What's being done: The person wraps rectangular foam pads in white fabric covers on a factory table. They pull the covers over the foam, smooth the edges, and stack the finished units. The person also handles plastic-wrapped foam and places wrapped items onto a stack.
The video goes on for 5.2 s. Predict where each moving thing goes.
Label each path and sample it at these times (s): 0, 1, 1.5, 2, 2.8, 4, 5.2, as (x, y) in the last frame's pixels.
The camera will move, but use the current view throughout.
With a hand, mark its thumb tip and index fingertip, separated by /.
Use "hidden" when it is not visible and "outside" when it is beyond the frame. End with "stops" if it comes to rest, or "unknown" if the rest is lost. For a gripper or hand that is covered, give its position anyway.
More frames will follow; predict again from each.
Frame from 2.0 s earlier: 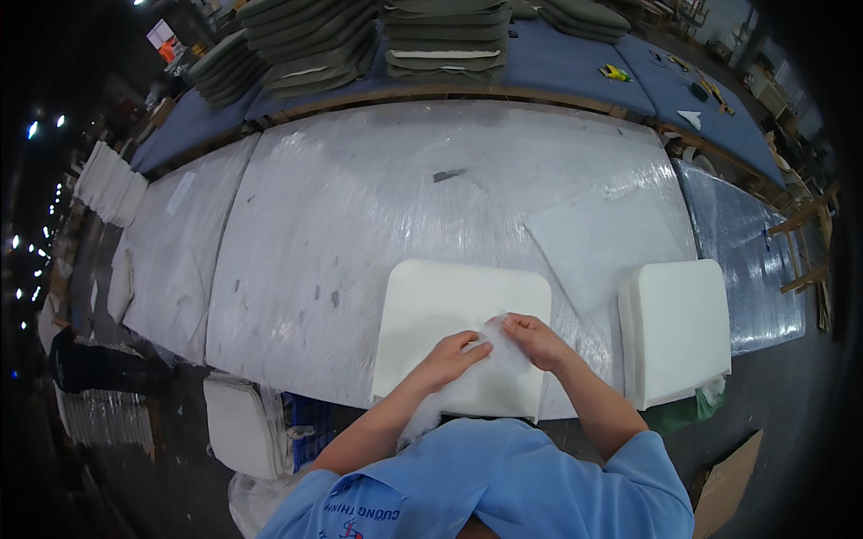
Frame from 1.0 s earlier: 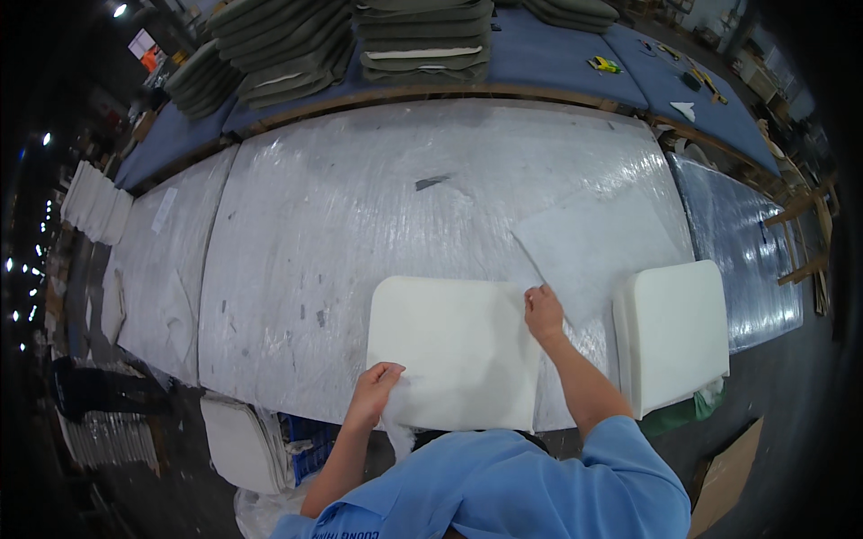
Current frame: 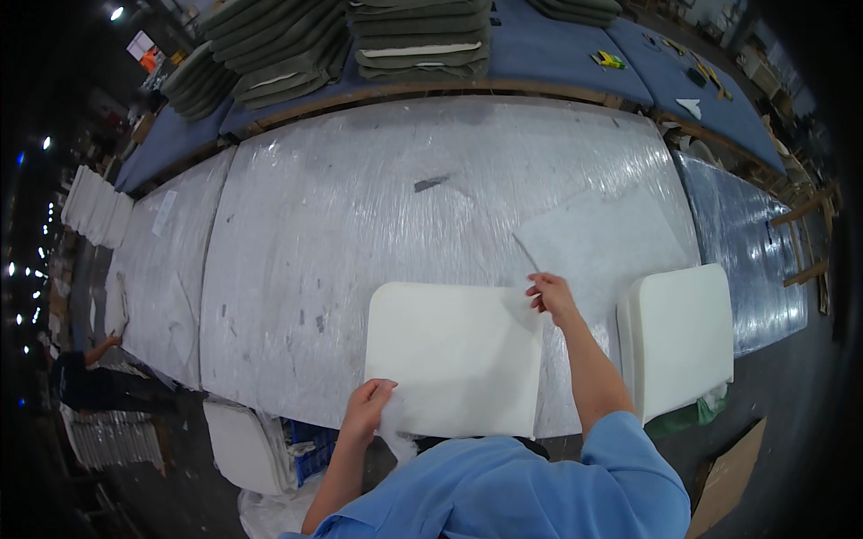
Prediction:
white batting scrap: (395, 431) (451, 383) (455, 395) (452, 396) (309, 447) (374, 313) (395, 293)
left hand: (389, 384)/(397, 388) (451, 390)/(459, 373) (456, 401)/(451, 395) (450, 399)/(445, 393) (349, 415)/(349, 402) (353, 328)/(349, 320) (395, 308)/(397, 304)
right hand: (536, 276)/(529, 274) (467, 350)/(466, 354) (461, 401)/(448, 364) (455, 407)/(461, 393) (496, 362)/(497, 369) (407, 290)/(410, 293) (403, 270)/(404, 260)

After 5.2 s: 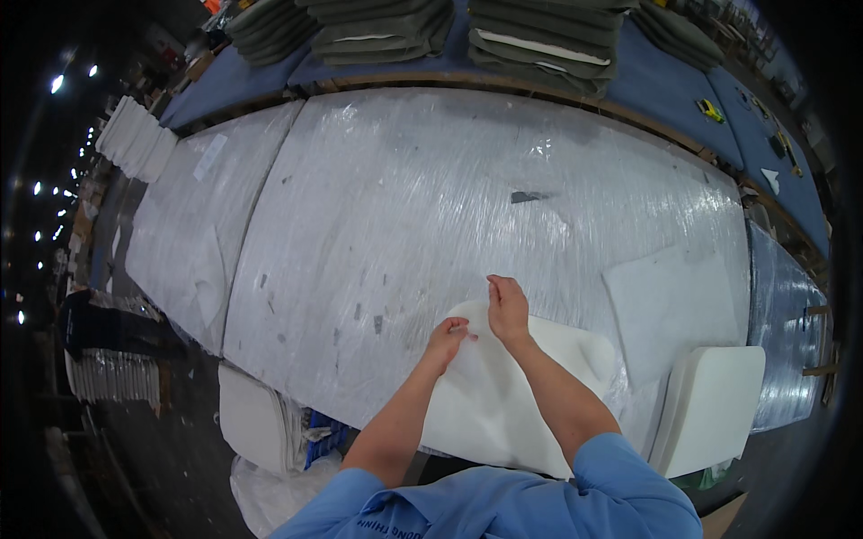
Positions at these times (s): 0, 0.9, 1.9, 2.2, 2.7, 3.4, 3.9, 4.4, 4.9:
large clear plastic bag of batting: (274, 493) (274, 493) (274, 493) (274, 493) (274, 493) (274, 493) (274, 493) (280, 507) (260, 522)
left hand: (468, 325)/(469, 320) (447, 343)/(443, 318) (472, 429)/(466, 408) (470, 479)/(463, 460) (415, 511)/(408, 495) outside outside outside outside
right hand: (489, 288)/(490, 277) (458, 316)/(472, 292) (620, 353)/(619, 351) (641, 340)/(640, 338) (559, 354)/(549, 363) (343, 531)/(339, 521) (295, 506)/(290, 492) (304, 502)/(300, 485) (289, 525)/(293, 526)

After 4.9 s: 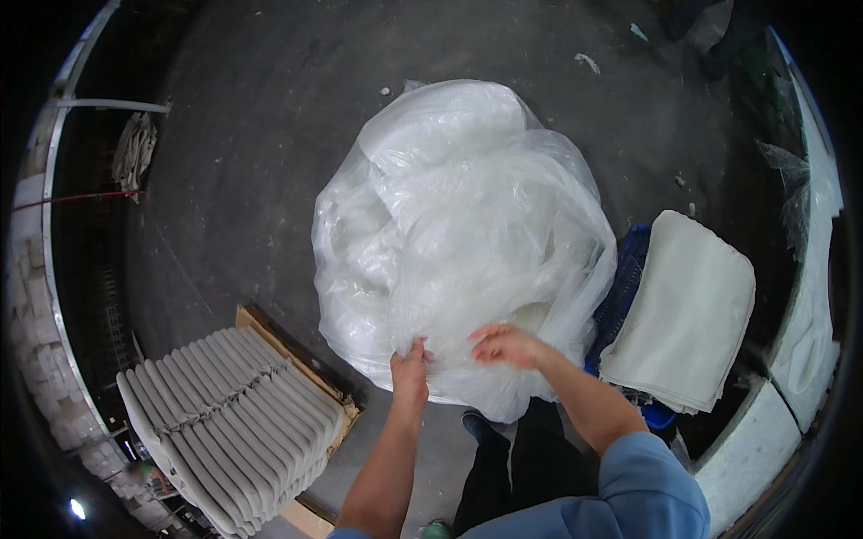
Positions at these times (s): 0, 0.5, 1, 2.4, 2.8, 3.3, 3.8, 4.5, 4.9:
large clear plastic bag of batting: (461, 245) (447, 250) (450, 244) (458, 262) (459, 301) (426, 290) (379, 306) (403, 329) (398, 343)
bundle of white batting sheets: hidden (494, 291) (475, 284) (478, 331) (462, 372) (450, 402) (481, 448) hidden (345, 276)
left hand: (426, 338)/(425, 334) (404, 368)/(350, 347) (322, 287)/(326, 274) (356, 340)/(354, 320) (269, 345)/(273, 330) (311, 397)/(317, 373) (286, 403)/(277, 379) (254, 389)/(258, 375) (308, 436)/(319, 434)
right hand: (481, 351)/(473, 345) (431, 280)/(426, 265) (388, 292)/(380, 272) (484, 326)/(472, 327) (487, 358)/(493, 339) (426, 422)/(438, 408) (521, 484)/(504, 465) unknown

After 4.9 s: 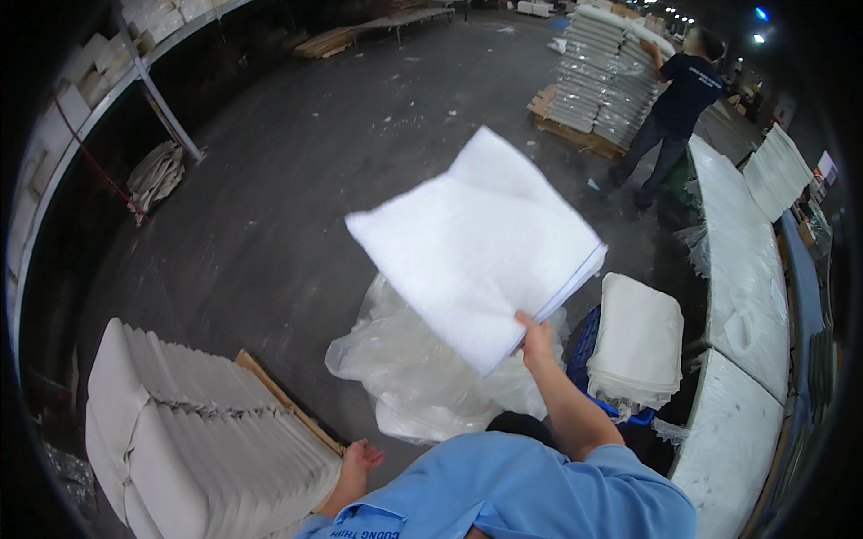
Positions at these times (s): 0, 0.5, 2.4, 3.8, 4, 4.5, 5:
bundle of white batting sheets: (479, 249) (450, 318) (450, 318) hidden hidden hidden hidden
white batting sheet: hidden hidden (429, 387) outside outside outside outside
left hand: (362, 430)/(368, 435) (384, 420)/(381, 419) (486, 444)/(455, 451) outside outside outside outside
right hand: (516, 313)/(522, 308) (508, 345)/(509, 353) (454, 399)/(450, 399) outside outside outside unknown

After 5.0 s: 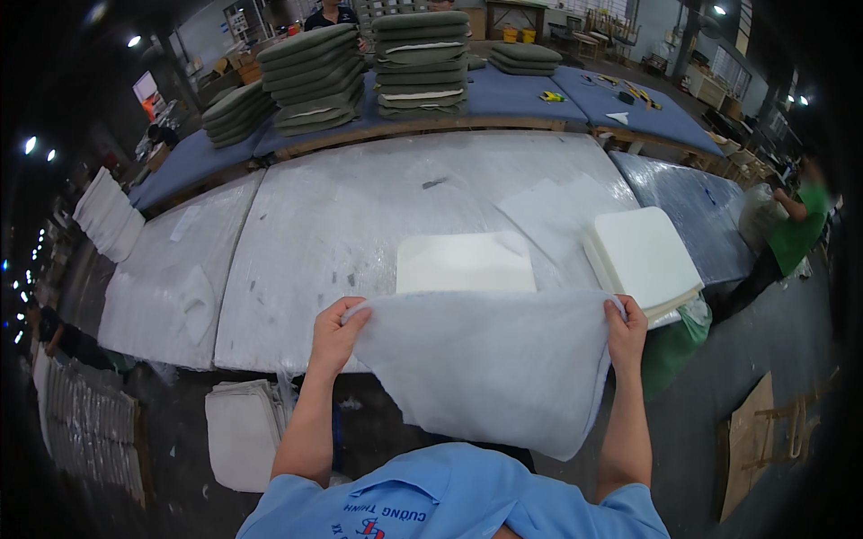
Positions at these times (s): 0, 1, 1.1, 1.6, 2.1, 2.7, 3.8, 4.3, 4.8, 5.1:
white batting sheet: (485, 364) (462, 227) (460, 227) (461, 264) (458, 276) (469, 240) (460, 284) stops
left hand: (367, 311)/(370, 305) (362, 170)/(364, 173) (366, 170)/(368, 173) (375, 254)/(369, 258) (396, 298)/(389, 302) (384, 218)/(378, 219) (399, 315)/(398, 322) (389, 307)/(382, 319) (383, 309)/(379, 321) (390, 305)/(384, 314)
right hand: (607, 300)/(606, 301) (538, 155)/(535, 159) (527, 155)/(527, 161) (543, 224)/(549, 225) (529, 284)/(537, 288) (545, 231)/(545, 235) (538, 305)/(541, 313) (542, 302)/(545, 315) (545, 303)/(549, 314) (541, 288)/(544, 297)

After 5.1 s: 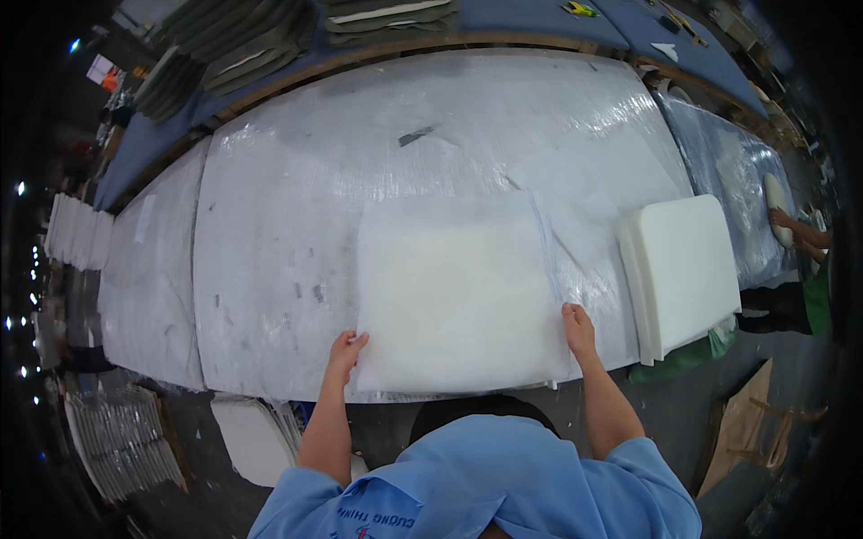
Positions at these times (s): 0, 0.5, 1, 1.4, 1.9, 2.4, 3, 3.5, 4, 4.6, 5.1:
left hand: (368, 330)/(363, 332) (381, 295)/(378, 297) (363, 280)/(363, 289) (353, 281)/(355, 284) (352, 244)/(359, 264) (352, 215)/(353, 223) (342, 223)/(344, 231) (337, 224)/(342, 230) (351, 222)/(351, 226) (347, 201)/(341, 212) (337, 198)/(339, 209)
right hand: (561, 303)/(562, 308) (546, 283)/(554, 289) (560, 267)/(560, 287) (566, 269)/(567, 289) (552, 219)/(555, 240) (556, 207)/(558, 225) (566, 209)/(568, 224) (569, 212)/(572, 227) (558, 212)/(563, 225) (555, 186)/(558, 200) (564, 186)/(565, 199)

